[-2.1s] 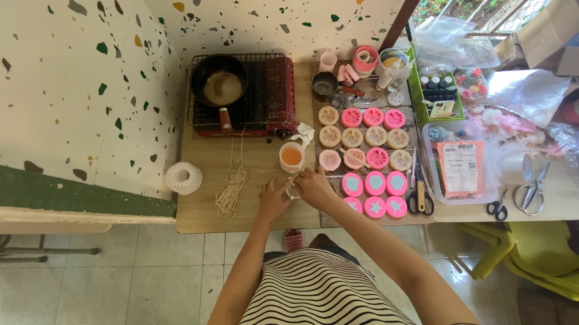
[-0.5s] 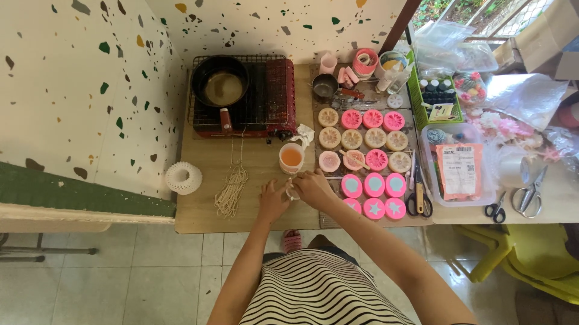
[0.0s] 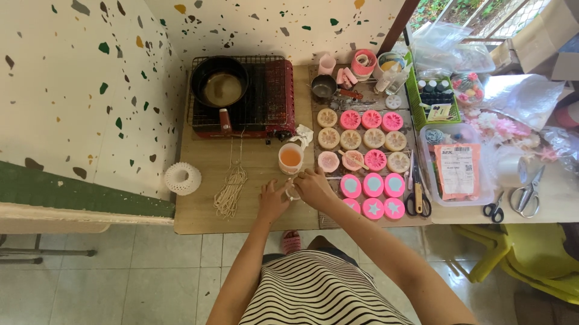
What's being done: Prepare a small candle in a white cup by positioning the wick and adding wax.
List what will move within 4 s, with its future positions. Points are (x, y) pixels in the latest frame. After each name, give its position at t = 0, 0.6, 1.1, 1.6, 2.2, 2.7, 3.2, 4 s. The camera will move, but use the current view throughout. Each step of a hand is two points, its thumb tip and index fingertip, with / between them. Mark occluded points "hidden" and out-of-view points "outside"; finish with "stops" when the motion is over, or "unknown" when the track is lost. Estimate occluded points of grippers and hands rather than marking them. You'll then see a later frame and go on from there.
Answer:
metal spoon: (314, 180) (315, 179) (315, 180) (314, 179) (308, 189) (314, 194) (312, 194) (308, 185)
left hand: (289, 201)/(290, 182) (288, 201)/(289, 181) (289, 200)/(290, 181) (289, 200)/(289, 180) (289, 200)/(287, 178) (290, 200)/(280, 176) (290, 205)/(280, 181) (295, 197)/(289, 179)
right hand: (295, 188)/(297, 186) (296, 187)/(298, 187) (296, 187)/(298, 188) (295, 187)/(297, 187) (305, 189)/(305, 187) (323, 209)/(318, 199) (323, 213)/(318, 204) (301, 193)/(299, 188)

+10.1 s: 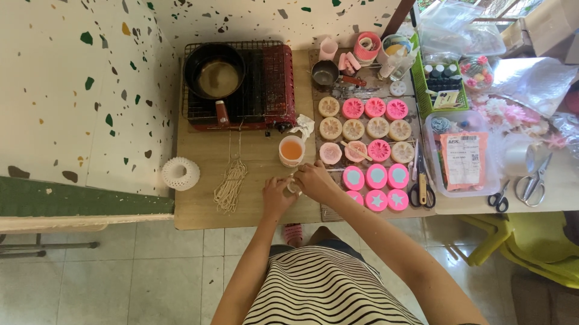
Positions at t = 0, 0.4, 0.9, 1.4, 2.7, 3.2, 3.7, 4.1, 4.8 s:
metal spoon: (318, 172) (317, 173) (317, 173) (316, 173) (311, 183) (316, 195) (322, 156) (307, 155) (306, 141)
left hand: (298, 195)/(291, 179) (298, 196)/(293, 176) (299, 196)/(293, 176) (297, 196)/(293, 175) (299, 197)/(292, 176) (299, 200)/(288, 174) (277, 183)/(270, 167) (290, 168)/(277, 147) (289, 168)/(280, 147)
right hand: (297, 183)/(300, 183) (297, 184)/(299, 182) (296, 184)/(297, 182) (295, 185)/(298, 182) (305, 190)/(305, 186) (329, 214)/(326, 204) (360, 154)/(352, 158) (297, 152)/(295, 149) (289, 150)/(289, 145)

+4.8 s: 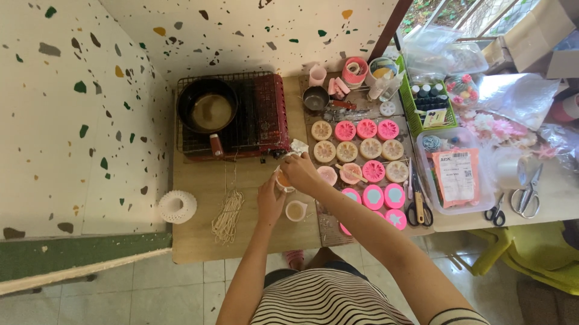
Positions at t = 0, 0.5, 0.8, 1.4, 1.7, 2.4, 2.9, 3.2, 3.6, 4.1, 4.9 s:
right hand: (285, 174)/(284, 169) (285, 171)/(284, 169) (285, 175)/(289, 175) (283, 173)/(282, 170) (285, 174)/(286, 172) (283, 175)/(286, 173) (279, 175)/(289, 179) (277, 176)/(283, 177) (284, 173)/(286, 172) (284, 174)/(286, 172) (280, 178)/(286, 177)

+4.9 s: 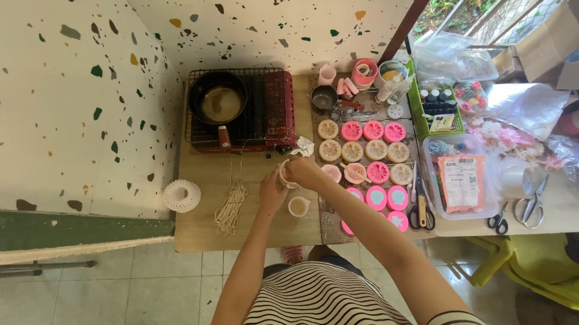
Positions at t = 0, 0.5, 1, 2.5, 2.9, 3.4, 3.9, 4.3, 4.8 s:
metal spoon: (302, 164) (308, 171) (323, 180) (318, 191) stops
left hand: (289, 186)/(280, 164) (276, 203)/(272, 184) (288, 210)/(281, 187) (298, 212)/(294, 191) stops
right hand: (286, 172)/(293, 172) (318, 186)/(313, 176) (337, 182)/(336, 178) (299, 204)/(298, 200) (300, 204)/(301, 203) (300, 202)/(303, 201) stops

